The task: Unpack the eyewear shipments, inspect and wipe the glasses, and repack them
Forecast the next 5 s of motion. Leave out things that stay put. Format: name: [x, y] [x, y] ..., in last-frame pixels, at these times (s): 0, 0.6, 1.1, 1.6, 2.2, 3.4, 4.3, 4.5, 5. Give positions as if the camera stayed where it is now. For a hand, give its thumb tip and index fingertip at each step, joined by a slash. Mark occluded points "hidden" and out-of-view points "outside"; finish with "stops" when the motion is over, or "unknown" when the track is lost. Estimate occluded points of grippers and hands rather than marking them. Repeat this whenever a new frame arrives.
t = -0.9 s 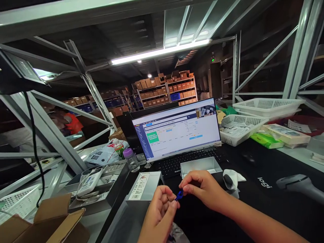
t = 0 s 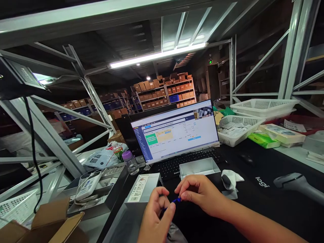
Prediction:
gray cloth pouch with blue drawstring: [175, 234] [178, 238] [179, 239] outside [184, 240] [206, 200] [185, 212] [192, 176] [181, 205]
black zippered glasses case: hidden hidden hidden hidden hidden hidden hidden [206, 234] outside
left hand: [173, 199]/[172, 198] [177, 206]/[180, 199] [180, 201]/[185, 203] [183, 214]/[187, 223] [183, 225]/[179, 195] outside outside outside/[207, 240] outside/[206, 242]
right hand: [179, 198]/[180, 199] [183, 190]/[185, 197] [184, 215]/[174, 196] [191, 203]/[188, 207] [197, 184]/[193, 187] [222, 209]/[209, 186] [190, 220]/[186, 197] [190, 186]/[188, 172] [187, 216]/[182, 198]

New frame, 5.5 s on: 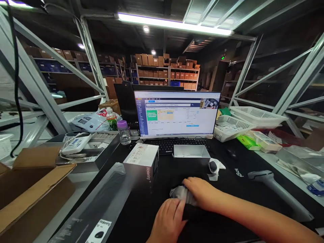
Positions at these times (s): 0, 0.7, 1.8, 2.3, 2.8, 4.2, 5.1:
gray cloth pouch with blue drawstring: [183, 194] [193, 193] [200, 192] hidden hidden hidden hidden
black zippered glasses case: [189, 207] [191, 206] [202, 204] [197, 197] [193, 189] [195, 185] [211, 174]
left hand: [180, 213]/[184, 201] [177, 214]/[181, 185] [188, 203]/[196, 180] unknown
right hand: [195, 199]/[183, 188] [204, 228]/[196, 203] [211, 215]/[210, 194] [238, 214]/[228, 201] [215, 203]/[218, 212] [210, 179]/[211, 194] [227, 162]/[223, 149]

